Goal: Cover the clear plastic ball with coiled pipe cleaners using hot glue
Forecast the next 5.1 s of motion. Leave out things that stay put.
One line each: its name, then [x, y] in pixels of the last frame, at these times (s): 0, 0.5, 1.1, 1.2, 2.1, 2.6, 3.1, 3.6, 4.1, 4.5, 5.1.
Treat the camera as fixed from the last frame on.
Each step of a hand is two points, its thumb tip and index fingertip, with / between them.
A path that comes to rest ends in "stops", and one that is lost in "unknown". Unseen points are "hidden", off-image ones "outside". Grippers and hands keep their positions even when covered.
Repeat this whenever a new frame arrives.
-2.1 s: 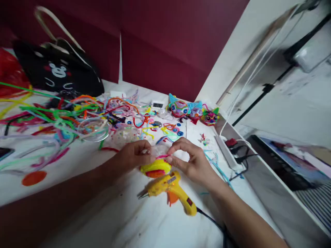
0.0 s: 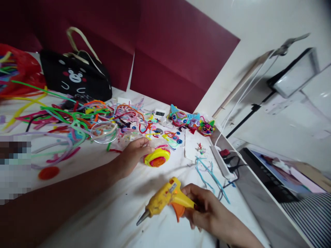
yellow hot glue gun: [170, 195] [195, 160] [193, 166] [193, 166] [189, 176] [190, 177] [192, 178] stops
left hand: [156, 149]/[150, 148] [157, 150]/[149, 149] [158, 153]/[149, 152] [159, 154]/[149, 152] [159, 155]/[151, 154] stops
right hand: [181, 216]/[180, 206] [196, 179]/[198, 171] [186, 175]/[186, 172] [186, 176]/[186, 172] [186, 187]/[184, 174] [188, 185]/[185, 175] [188, 188]/[187, 176] [190, 186]/[189, 175] [189, 188]/[187, 178] unknown

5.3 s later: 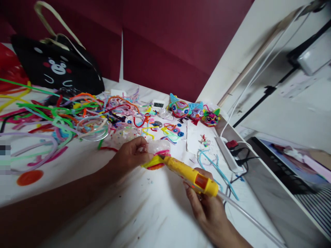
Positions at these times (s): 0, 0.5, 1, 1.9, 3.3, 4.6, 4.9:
yellow hot glue gun: [193, 176] [197, 174] [196, 175] [196, 177] [199, 177] [203, 176] [203, 176]

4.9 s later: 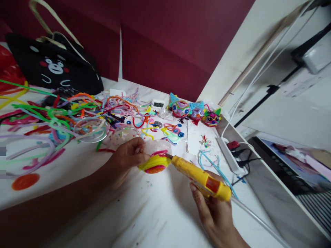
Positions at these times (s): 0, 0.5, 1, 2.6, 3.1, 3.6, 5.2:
clear plastic ball with yellow, pink and orange coils: [156, 157] [156, 159] [154, 156] [152, 162] [152, 162] [151, 166] [156, 171]
yellow hot glue gun: [204, 180] [199, 184] [201, 176] [176, 187] stops
left hand: [150, 158]/[139, 154] [152, 160]/[142, 157] [150, 155]/[140, 153] [153, 159]/[146, 155] [154, 159]/[145, 155] [157, 162]/[145, 158] unknown
right hand: [195, 190]/[193, 181] [192, 195]/[190, 182] [189, 188]/[188, 176] [164, 167]/[160, 160] [158, 173]/[161, 171] [162, 170]/[160, 169] [168, 166]/[176, 145]

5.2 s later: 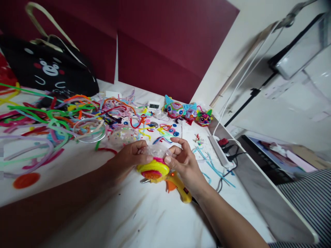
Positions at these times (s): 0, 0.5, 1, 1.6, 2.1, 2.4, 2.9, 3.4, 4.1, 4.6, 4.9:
clear plastic ball with yellow, pink and orange coils: [155, 164] [154, 164] [158, 166] [166, 158] [165, 161] [165, 161] [164, 162] [165, 162] [163, 171] [164, 173] [168, 169]
right hand: [165, 158]/[171, 141] [162, 162]/[170, 144] [165, 162]/[173, 144] [178, 151]/[182, 138] [176, 152]/[180, 140] [175, 154]/[180, 140] [176, 154]/[179, 140] [175, 154]/[180, 141] [173, 161]/[176, 142] [174, 160]/[177, 143] [173, 163]/[178, 135]

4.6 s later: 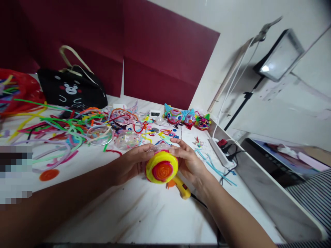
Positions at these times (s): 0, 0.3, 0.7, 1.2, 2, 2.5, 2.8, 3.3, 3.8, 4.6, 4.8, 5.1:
clear plastic ball with yellow, pink and orange coils: [161, 165] [163, 159] [164, 154] [163, 157] [143, 128] [147, 132] [151, 136] [153, 139] [154, 141] stops
light blue pipe cleaner: [202, 186] [202, 186] [202, 186] [202, 186] [202, 186] [202, 186] [202, 186] [202, 186] [203, 163] [194, 153] [192, 142] [200, 156]
left hand: [157, 153]/[162, 153] [160, 149]/[158, 150] [170, 151]/[160, 148] [164, 155]/[155, 152] [141, 126]/[135, 123] [144, 130]/[140, 126] [150, 135]/[143, 132] [153, 139]/[146, 135] [155, 140]/[150, 137] [155, 140]/[151, 138] [154, 139]/[150, 136] [151, 137]/[151, 134]
right hand: [169, 152]/[173, 140] [166, 151]/[172, 131] [168, 153]/[169, 130] [170, 159]/[166, 134] [178, 132]/[179, 136] [196, 137]/[199, 141] [193, 141]/[195, 139] [193, 154]/[195, 151] [189, 140]/[190, 140] [187, 141]/[184, 140] [183, 151]/[180, 153] [189, 169]/[180, 166]

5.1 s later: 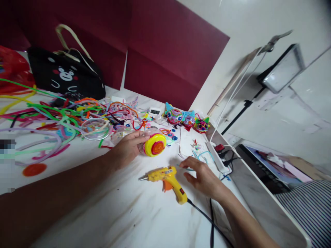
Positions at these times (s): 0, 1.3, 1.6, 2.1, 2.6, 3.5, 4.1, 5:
yellow hot glue gun: [168, 176] [169, 176] [168, 177] [166, 176] [187, 144] [188, 148] [184, 157] [182, 161]
left hand: [153, 137]/[153, 133] [157, 137]/[153, 134] [159, 141]/[155, 138] [153, 142]/[150, 140] [153, 140]/[155, 139] [151, 143]/[145, 145] [151, 148]/[144, 146] [150, 150]/[143, 147]
right hand: [187, 173]/[179, 169] [173, 183]/[177, 180] [175, 187]/[178, 186] [180, 185]/[177, 185] [189, 162]/[185, 162] [181, 156]/[180, 156] [178, 169]/[182, 160] [178, 173]/[183, 161]

